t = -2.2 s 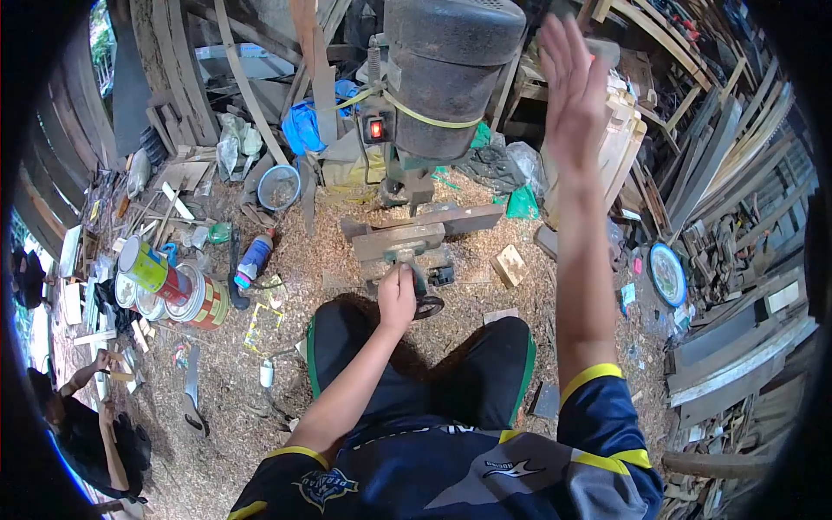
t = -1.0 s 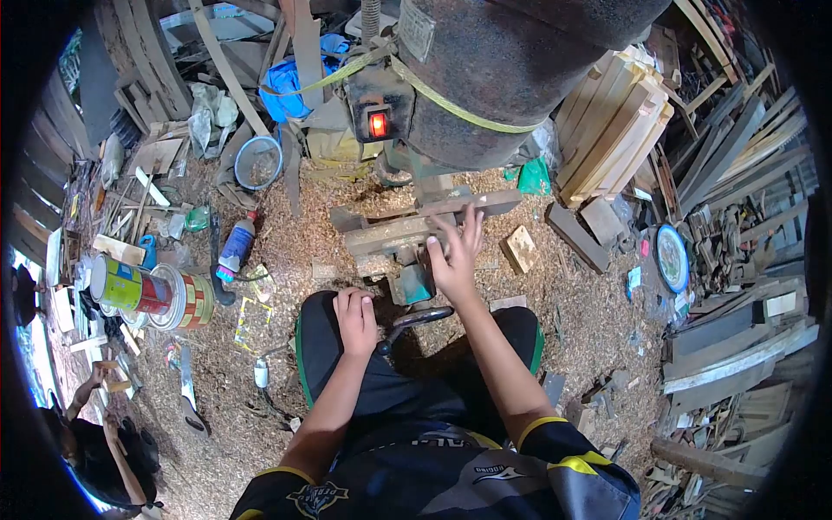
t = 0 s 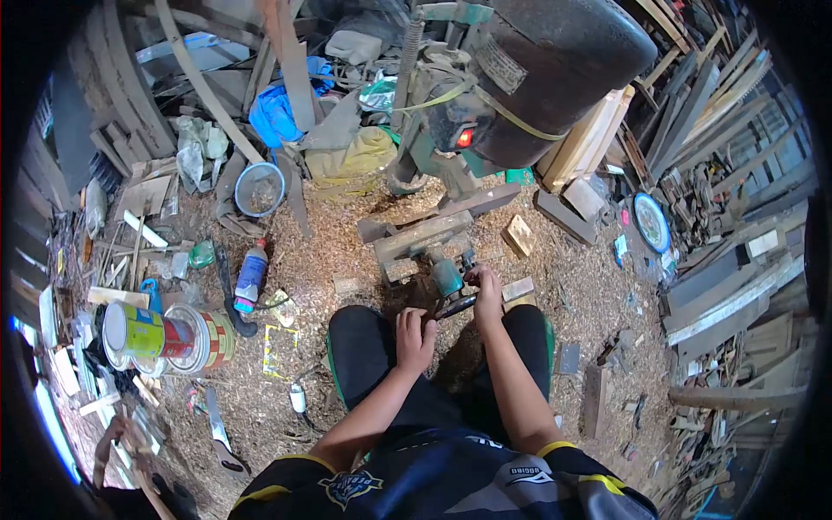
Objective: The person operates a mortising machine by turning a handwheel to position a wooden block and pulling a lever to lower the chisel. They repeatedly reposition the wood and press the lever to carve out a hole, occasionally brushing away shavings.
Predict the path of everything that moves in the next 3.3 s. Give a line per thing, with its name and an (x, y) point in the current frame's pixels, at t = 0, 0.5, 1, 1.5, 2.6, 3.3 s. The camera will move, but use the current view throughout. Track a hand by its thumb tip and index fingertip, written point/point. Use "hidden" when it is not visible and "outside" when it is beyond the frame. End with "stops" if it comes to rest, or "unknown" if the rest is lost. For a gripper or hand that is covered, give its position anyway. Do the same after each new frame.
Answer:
black metal handwheel: (455, 305) (471, 299) stops
left hand: (433, 320)/(425, 314) (464, 285)/(461, 291) (459, 282)/(455, 292) stops
right hand: (483, 269)/(468, 279) (471, 270)/(483, 259) (460, 263)/(475, 261) (477, 258)/(463, 275) (462, 261)/(455, 271) (472, 256)/(465, 266)

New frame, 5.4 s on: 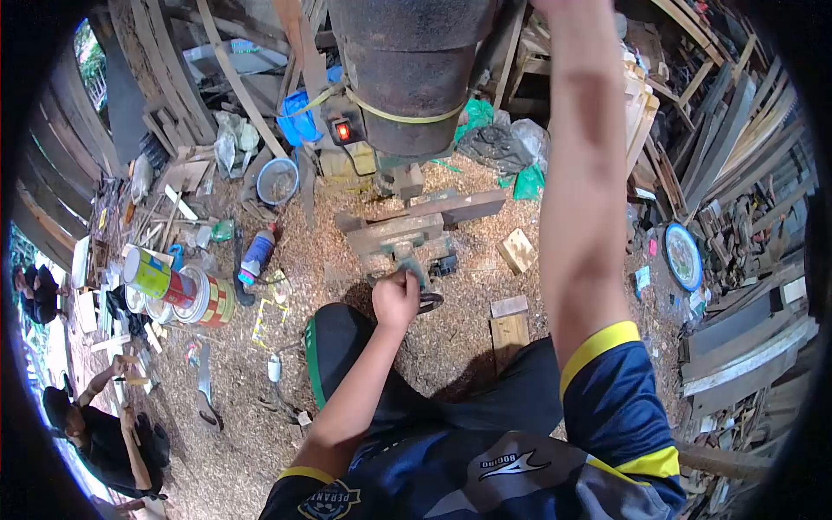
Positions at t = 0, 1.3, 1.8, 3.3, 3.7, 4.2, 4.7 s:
long green lever with black grip: hidden (515, 145) (506, 182) (494, 118) (492, 119) (512, 185) (510, 194)
left hand: (411, 271)/(409, 288) (417, 272)/(412, 290) (414, 270)/(411, 288) (385, 300)/(375, 289) (382, 301)/(379, 288) (403, 278)/(403, 291) (408, 288)/(404, 295)
right hand: outside (653, 143)/(636, 174) (630, 241)/(599, 260) outside/(616, 37) outside/(617, 35) (646, 200)/(619, 224) (625, 267)/(608, 276)

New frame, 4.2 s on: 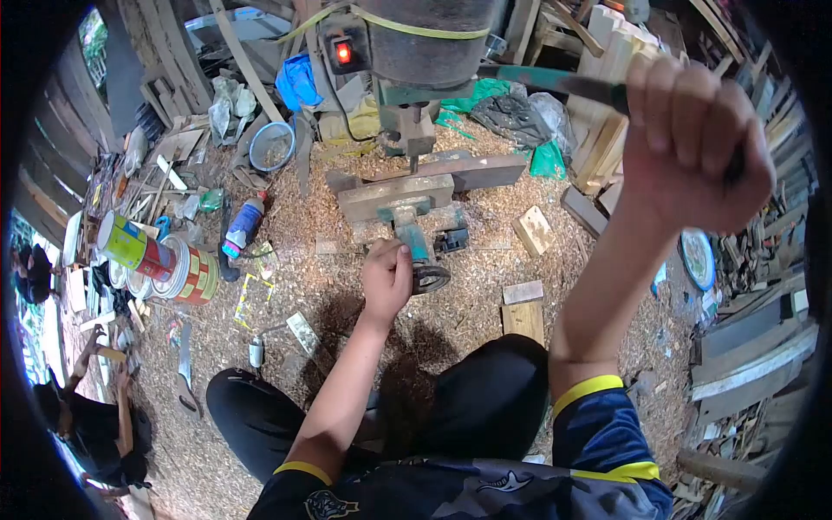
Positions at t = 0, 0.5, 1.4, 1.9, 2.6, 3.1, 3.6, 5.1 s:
long green lever with black grip: (576, 86) (561, 111) (550, 157) (537, 186) (532, 175) (579, 11) hidden hidden
left hand: (406, 246)/(404, 263) (411, 259)/(406, 268) (410, 258)/(402, 267) (410, 260)/(403, 268) (404, 262)/(397, 266) (404, 262)/(400, 266) (404, 263)/(397, 268) (367, 287)/(366, 291)
right hand: (753, 112)/(723, 145) (736, 207)/(706, 225) (631, 324)/(612, 310) (603, 313)/(583, 329) (622, 322)/(568, 320) unknown

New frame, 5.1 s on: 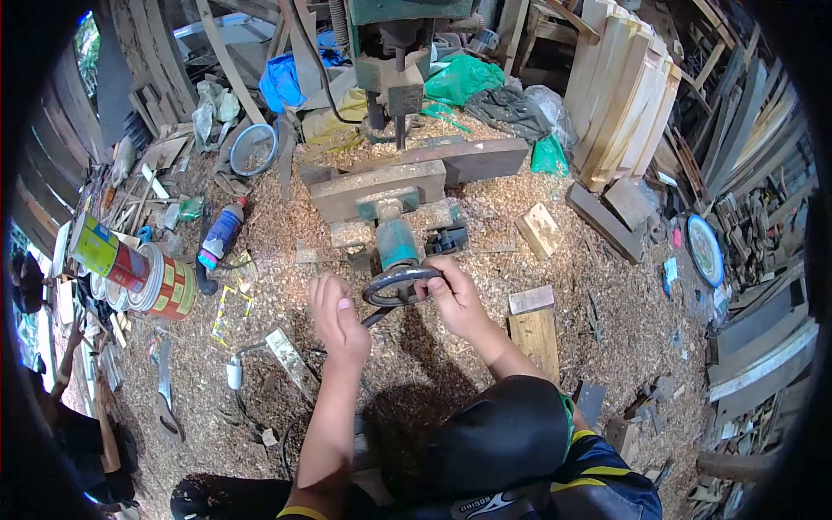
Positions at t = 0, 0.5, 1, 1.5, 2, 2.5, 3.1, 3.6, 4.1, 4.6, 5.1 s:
black metal handwheel: (402, 286) (412, 278) (416, 292) (419, 286) (413, 282) (415, 280) (415, 281) (414, 288) (406, 290) (400, 287) (399, 287)
long green lever with black grip: hidden hidden hidden outside outside (574, 49) (556, 103) outside hidden hidden hidden
left hand: (343, 294)/(344, 299) (382, 261)/(373, 270) (403, 241)/(381, 262) (395, 235)/(375, 260) (395, 254)/(384, 266) (390, 254)/(380, 271) (386, 258)/(376, 269) (387, 258)/(377, 268) (373, 272)/(367, 273) (332, 303)/(336, 283) (341, 299)/(339, 294)

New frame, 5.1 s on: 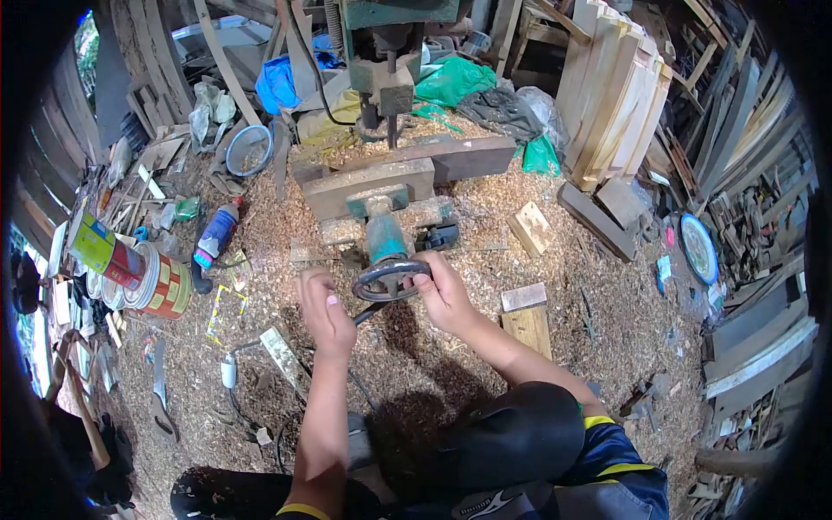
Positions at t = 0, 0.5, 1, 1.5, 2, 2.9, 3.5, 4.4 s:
black metal handwheel: (391, 279) (393, 279) (409, 265) (413, 268) (415, 269) (416, 252) (419, 256) (408, 271)
long green lever with black grip: hidden hidden outside outside outside (557, 77) (545, 140) (550, 68)
left hand: (334, 292)/(333, 288) (340, 276)/(347, 278) (398, 200)/(390, 231) (393, 205)/(388, 233) (396, 203)/(390, 232) (392, 197)/(389, 222) (394, 208)/(392, 227) (396, 205)/(391, 234)
right hand: (414, 276)/(411, 269) (419, 275)/(414, 264) (539, 112)/(508, 121) unknown

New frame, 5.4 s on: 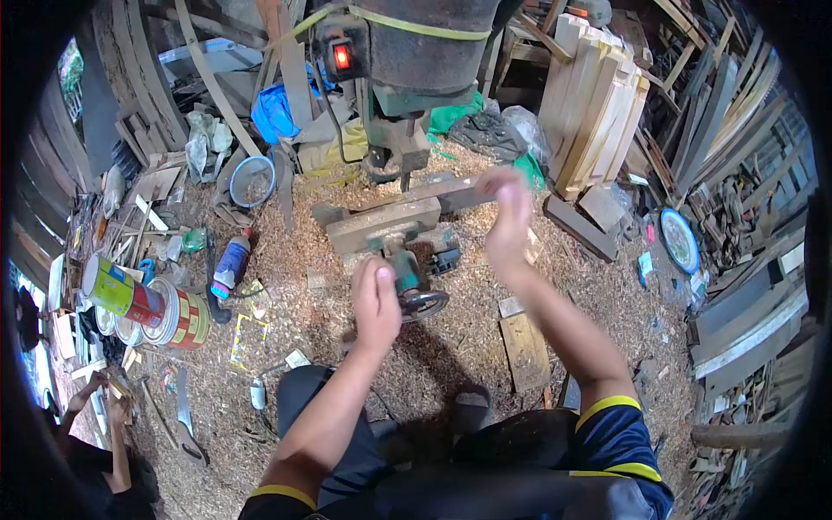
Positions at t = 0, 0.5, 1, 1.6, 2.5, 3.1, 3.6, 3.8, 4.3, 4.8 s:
long green lever with black grip: (506, 13) (506, 13) (506, 13) (506, 13) (506, 13) outside (542, 9) (549, 28) (566, 90) (566, 130)
left hand: (384, 268)/(390, 277) (373, 298)/(369, 281) (375, 305)/(374, 291) (374, 305)/(376, 295) (413, 290)/(405, 294) (413, 293)/(408, 296) unknown
right hand: (500, 189)/(483, 182) (426, 278)/(416, 279) (426, 278)/(415, 282) (426, 278)/(414, 282) (492, 204)/(472, 211) unknown

